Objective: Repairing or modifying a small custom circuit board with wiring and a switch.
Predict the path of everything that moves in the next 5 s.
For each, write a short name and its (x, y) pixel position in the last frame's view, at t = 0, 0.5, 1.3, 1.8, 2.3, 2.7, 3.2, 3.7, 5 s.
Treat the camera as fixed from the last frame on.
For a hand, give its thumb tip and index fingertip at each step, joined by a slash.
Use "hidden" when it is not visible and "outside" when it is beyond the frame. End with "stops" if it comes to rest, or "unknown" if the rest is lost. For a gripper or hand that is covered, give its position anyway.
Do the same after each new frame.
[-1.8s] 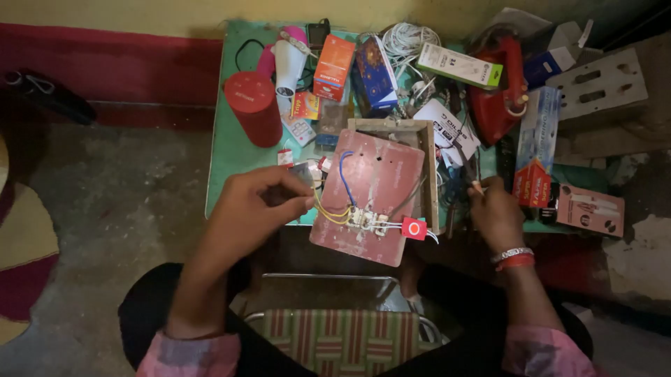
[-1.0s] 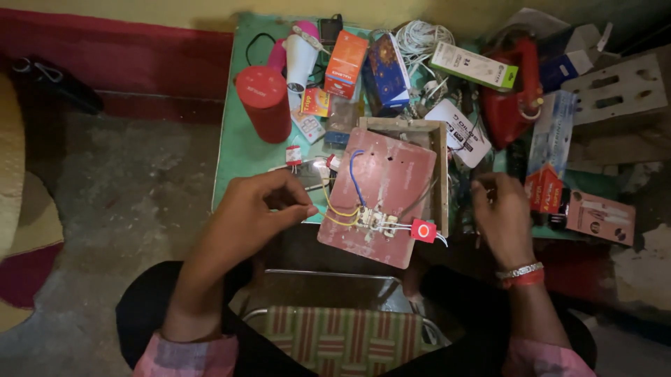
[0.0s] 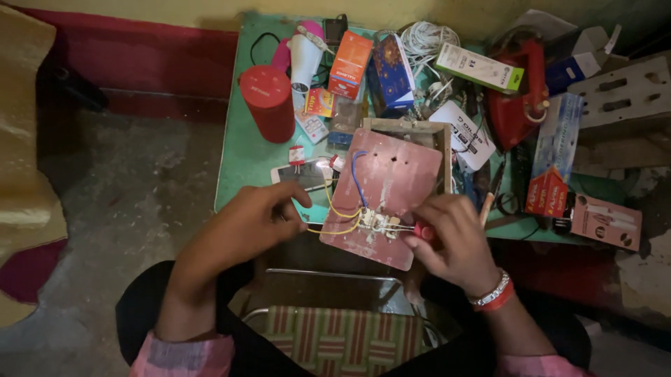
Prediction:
knife with orange wooden handle: (490, 198) (490, 198) (490, 198) (490, 198) (490, 198) (490, 198) (490, 198) (490, 198) (519, 183)
left hand: (300, 226)/(305, 209) (305, 249)/(315, 244) (344, 175)/(341, 166) (364, 175)/(373, 154) (378, 202)/(398, 191) (388, 203)/(397, 197) (390, 203)/(397, 192) (379, 191)/(390, 180) (377, 190)/(388, 179)
right hand: (407, 237)/(418, 209) (379, 278)/(395, 221) (387, 268)/(398, 208) (385, 268)/(401, 208) (397, 244)/(417, 206) (406, 206)/(410, 195) (406, 199)/(407, 193) (526, 171)/(523, 170) (511, 191)/(508, 197)

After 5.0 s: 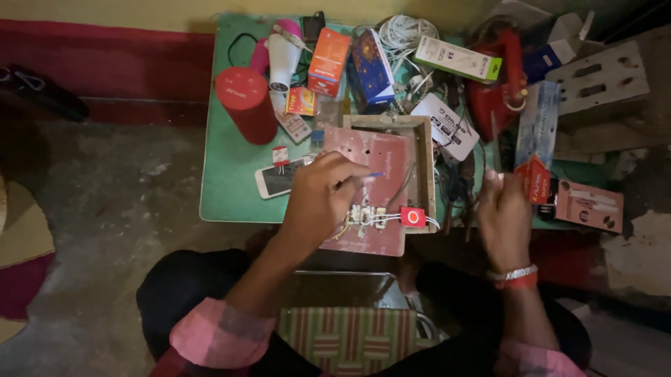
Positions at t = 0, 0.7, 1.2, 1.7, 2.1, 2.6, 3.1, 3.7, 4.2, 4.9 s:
reddish switchboard panel with wires: (366, 192) (360, 192) (361, 191) (350, 192) (347, 188) (355, 188) (356, 189) (358, 187) (358, 187) (360, 195)
knife with orange wooden handle: (498, 168) (371, 177) (368, 171) (544, 101) (400, 153) (375, 174) (373, 176) (378, 173) (382, 169) (467, 143)
left hand: (358, 182)/(368, 171) (348, 179)/(363, 169) (358, 173)/(361, 165) (357, 178)/(363, 174) (365, 176)/(368, 172) (373, 177)/(378, 165) (368, 181)/(375, 172) (372, 175)/(381, 167) (377, 174)/(380, 167) (384, 193)/(388, 184)
right hand: (493, 176)/(491, 182) (371, 188)/(389, 187) (369, 177)/(388, 178) (528, 113)/(517, 129) (401, 163)/(406, 154) (378, 183)/(392, 173) (375, 178)/(394, 176) (384, 171)/(403, 170) (384, 168)/(407, 169) (476, 142)/(470, 159)

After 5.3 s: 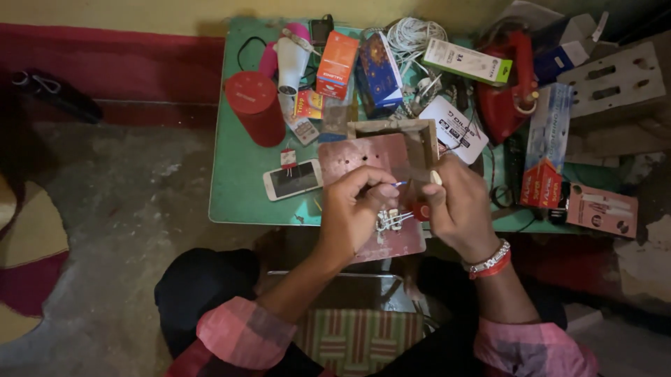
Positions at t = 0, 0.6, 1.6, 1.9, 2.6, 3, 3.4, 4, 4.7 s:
knife with orange wooden handle: (430, 171) (392, 186) (472, 135) (450, 160) (395, 188) (394, 185) (394, 183) (407, 175) (448, 162)
left hand: (391, 188)/(393, 185) (381, 184)/(390, 182) (392, 189)/(396, 188) (394, 187)/(398, 178) (379, 186)/(388, 183) (381, 189)/(393, 186) (380, 185)/(392, 185) (377, 193)/(394, 188) (396, 190)/(398, 186)
right hand: (427, 178)/(436, 181) (391, 191)/(409, 189) (471, 136)/(469, 148) (447, 166)/(436, 168) (395, 194)/(411, 191) (393, 188)/(408, 187) (396, 183)/(410, 186) (416, 169)/(420, 174) (423, 176)/(420, 163)

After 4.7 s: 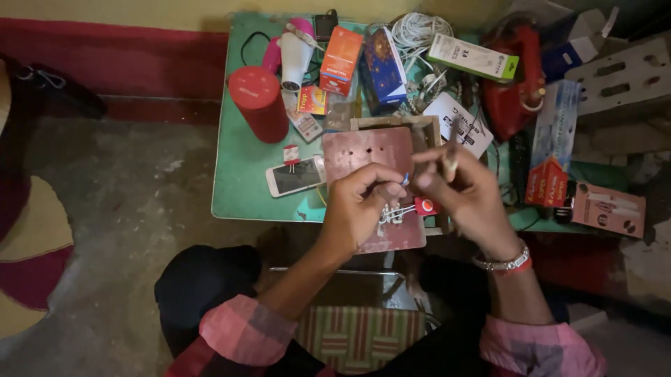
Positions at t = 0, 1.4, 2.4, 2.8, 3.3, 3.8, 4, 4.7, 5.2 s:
knife with orange wooden handle: (451, 157) (428, 168) (402, 174) (402, 172) (400, 171) (404, 169) (407, 168) (458, 149) (441, 164)
left hand: (398, 186)/(400, 181) (396, 187)/(399, 173) (391, 184)/(400, 172) (393, 180)/(396, 175) (391, 180)/(395, 175) (397, 184)/(401, 171) (402, 187)/(406, 174) (401, 181)/(407, 174) (393, 180)/(391, 169)
right hand: (425, 172)/(423, 159) (429, 173)/(426, 180) (400, 182)/(415, 180) (402, 176)/(417, 180) (400, 175)/(415, 181) (409, 171)/(410, 177) (413, 169)/(408, 172) (453, 152)/(441, 162) (416, 175)/(412, 171)

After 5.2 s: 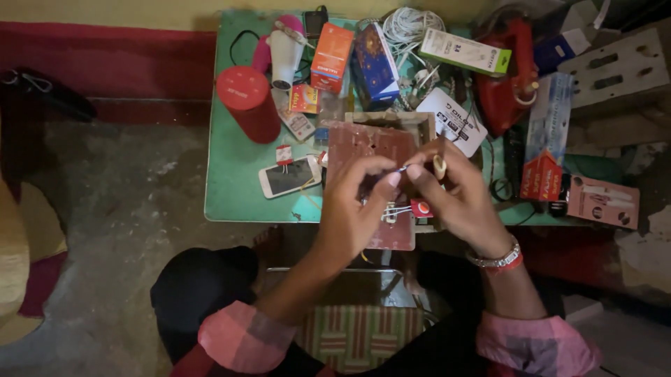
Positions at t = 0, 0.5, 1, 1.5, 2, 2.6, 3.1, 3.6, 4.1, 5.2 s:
knife with orange wooden handle: (440, 160) (433, 159) (434, 154) (392, 171) (398, 169) (397, 172) (397, 168) (399, 169) (493, 118) (412, 179)
left hand: (392, 178)/(390, 167) (391, 194)/(403, 170) (400, 179)/(403, 169) (390, 177)/(393, 165) (389, 180)/(397, 166) (391, 179)/(401, 171) (393, 177)/(403, 170) (394, 179)/(406, 170) (399, 189)/(404, 181) (388, 188)/(395, 171)
right hand: (415, 172)/(411, 168) (423, 169)/(419, 162) (415, 162)/(412, 165) (401, 172)/(410, 178) (405, 172)/(417, 177) (406, 172)/(414, 177) (408, 166)/(415, 178) (408, 168)/(417, 178) (490, 114)/(484, 136) (407, 185)/(426, 177)

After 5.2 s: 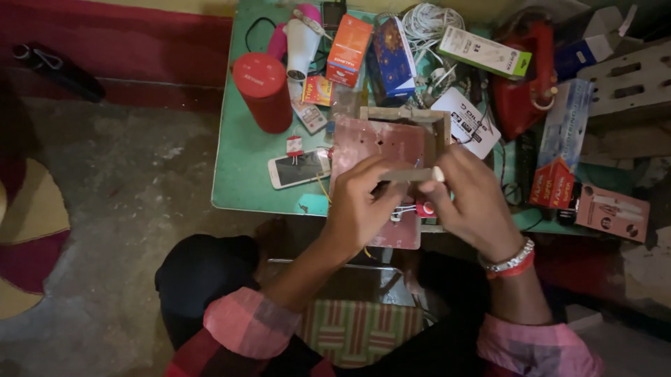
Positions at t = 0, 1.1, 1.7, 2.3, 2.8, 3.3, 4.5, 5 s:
reddish switchboard panel with wires: (376, 183) (378, 185) (382, 184) (381, 186) (383, 184) (387, 185) (386, 175) (371, 165)
knife with orange wooden handle: (426, 175) (454, 137) (466, 162) (466, 159) (532, 136) (517, 170) (505, 154) (515, 166)
left hand: (401, 183)/(409, 166) (419, 195)/(420, 185) (417, 185)/(419, 176) (409, 180)/(410, 170) (399, 174)/(402, 164) (395, 164)/(399, 155) (364, 146)/(364, 143) (328, 130)/(328, 129)
right hand: (420, 181)/(440, 174) (451, 141)/(453, 156) (426, 184)/(422, 165) (427, 175)/(427, 167) (523, 146)/(533, 117) (514, 177)/(520, 169) (488, 172)/(487, 164) (571, 187)/(579, 166)

